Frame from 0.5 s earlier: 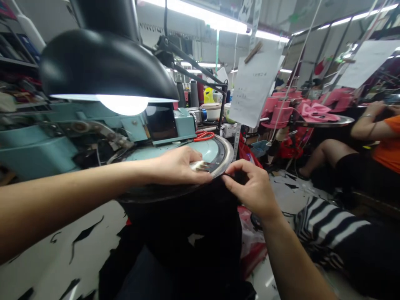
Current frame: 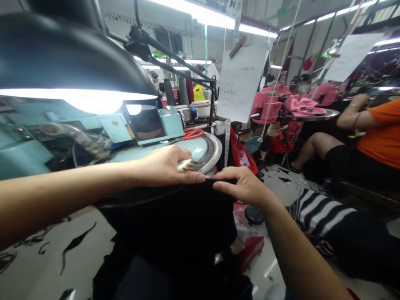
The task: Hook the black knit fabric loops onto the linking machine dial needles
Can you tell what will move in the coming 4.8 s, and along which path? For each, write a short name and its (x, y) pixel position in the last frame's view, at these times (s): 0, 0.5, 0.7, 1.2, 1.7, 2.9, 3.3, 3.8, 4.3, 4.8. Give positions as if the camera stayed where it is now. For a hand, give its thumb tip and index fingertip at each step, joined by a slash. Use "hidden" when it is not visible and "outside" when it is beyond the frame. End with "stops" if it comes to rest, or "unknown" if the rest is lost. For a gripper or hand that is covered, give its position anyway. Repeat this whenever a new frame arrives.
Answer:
black knit fabric: (178, 225) (180, 223) (184, 218) (181, 220) (152, 246) (69, 258) (81, 259) (121, 261) (118, 255) (119, 237)
white-handled pronged tool: (187, 165) (198, 155) (200, 152) (209, 149) (48, 152) (87, 225) (95, 222) (110, 220) (110, 231) (152, 221)
left hand: (201, 179)/(180, 175) (205, 168)/(189, 168) (207, 164)/(192, 166) (216, 161)/(200, 164) (78, 166)/(88, 179) (73, 222)/(99, 241) (86, 221)/(111, 242) (107, 215)/(129, 236) (111, 221)/(130, 243) (152, 221)/(169, 242)
right hand: (219, 184)/(213, 180) (219, 166)/(218, 163) (221, 163)/(221, 161) (226, 164)/(232, 162) (171, 247)/(166, 246) (89, 235)/(88, 232) (109, 230)/(111, 229) (175, 244)/(177, 247) (152, 219)/(153, 223) (165, 203)/(165, 211)

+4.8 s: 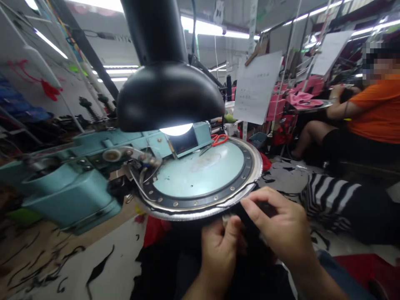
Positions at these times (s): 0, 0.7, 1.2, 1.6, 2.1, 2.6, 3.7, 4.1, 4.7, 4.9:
black knit fabric: (209, 238) (238, 233) (242, 231) (244, 230) (242, 229) (246, 229) (240, 232) (237, 233) (237, 238) (234, 238)
white-handled pronged tool: (226, 220) (229, 172) (231, 171) (233, 172) (235, 167) (235, 171) (232, 174) (232, 177) stops
left hand: (236, 218)/(243, 236) (245, 185)/(236, 186) (245, 188)/(233, 187) (241, 185)/(233, 186) (246, 181)/(236, 183) (248, 190)/(236, 187) (237, 189)/(234, 190) (238, 190)/(234, 192) (234, 193)/(232, 194) (237, 194)/(233, 194)
right hand: (245, 200)/(246, 207) (256, 199)/(256, 197) (267, 203)/(262, 197) (266, 183)/(262, 181) (263, 180)/(260, 180) (266, 191)/(262, 189) (265, 188)/(261, 188) (262, 187)/(259, 187) (262, 191)/(257, 191) (258, 193)/(255, 193)

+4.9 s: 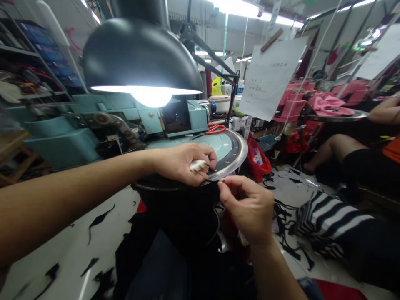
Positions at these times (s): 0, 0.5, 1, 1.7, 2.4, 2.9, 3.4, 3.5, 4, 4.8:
black knit fabric: (181, 218) (178, 219) (167, 222) (136, 215) (121, 218) (115, 211) (125, 214) (132, 216) (137, 215) (136, 209)
white-handled pronged tool: (199, 166) (200, 167) (200, 170) (121, 217) (116, 198) (123, 181) (130, 187) (130, 189) (129, 190) (131, 196)
left hand: (201, 180)/(197, 180) (201, 180)/(196, 180) (202, 177)/(198, 180) (121, 215)/(132, 227) (112, 200)/(128, 206) (114, 180)/(134, 198) (123, 189)/(139, 206) (126, 188)/(141, 206) (125, 188)/(141, 207) (129, 198)/(140, 216)
right hand: (222, 184)/(219, 184) (214, 184)/(212, 187) (214, 211)/(208, 208) (136, 213)/(147, 202) (127, 223)/(135, 224) (127, 203)/(125, 208) (140, 204)/(139, 203) (150, 217)/(149, 211) (157, 211)/(159, 218) (146, 201)/(150, 210)

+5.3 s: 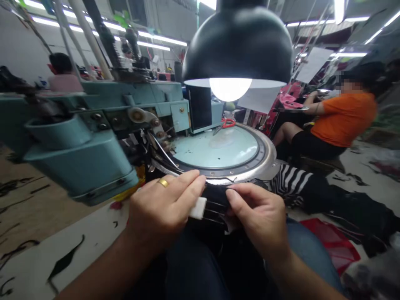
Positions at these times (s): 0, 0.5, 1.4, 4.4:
black knit fabric: (216, 208) (213, 208) (206, 214) (209, 261)
white-handled pronged tool: (201, 208) (203, 208) (195, 209) (187, 293)
left hand: (196, 192)/(203, 183) (203, 191)/(209, 185) (197, 191)/(207, 183) (209, 261)/(210, 256)
right hand: (228, 192)/(225, 193) (224, 192)/(222, 193) (216, 189)/(214, 193) (242, 265)/(241, 262)

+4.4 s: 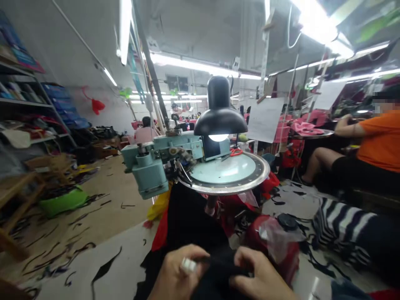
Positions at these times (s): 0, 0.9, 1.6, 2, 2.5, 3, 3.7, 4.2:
black knit fabric: (209, 258) (209, 222) (202, 225) (200, 232) (198, 238) (218, 217) (198, 243) (201, 236)
white-handled pronged tool: (188, 266) (192, 198) (200, 203) (200, 206) (206, 207) (203, 198) (207, 202) (205, 205)
left hand: (206, 249)/(208, 249) (212, 197)/(216, 204) (207, 193)/(210, 194) (206, 194)/(211, 194) (208, 194)/(212, 193) (199, 189)/(212, 191) (209, 194)/(211, 194) (210, 196)/(211, 195)
right hand: (241, 280)/(241, 277) (216, 197)/(213, 199) (223, 200)/(222, 198) (223, 198)/(222, 197) (224, 198)/(223, 197) (242, 203)/(232, 196) (224, 198)/(223, 198) (226, 201)/(224, 200)

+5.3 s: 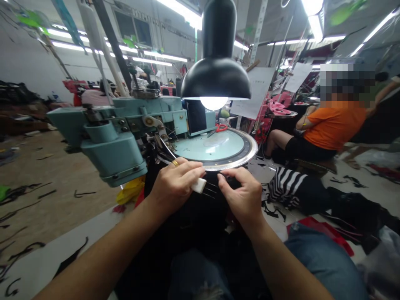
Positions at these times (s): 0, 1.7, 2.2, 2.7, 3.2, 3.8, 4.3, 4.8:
black knit fabric: (200, 217) (198, 213) (199, 208) (203, 205) (202, 204) (210, 198) (223, 201) (226, 198)
white-handled pronged tool: (201, 186) hidden (209, 161) (217, 158) (210, 162) (185, 208) (205, 177) (210, 175)
right hand: (222, 174)/(220, 174) (225, 174)/(223, 174) (228, 171)/(227, 171) (232, 170)/(230, 170) (231, 172)/(228, 171) (247, 187)/(246, 191) (234, 176)/(231, 171) (241, 175)/(243, 174)

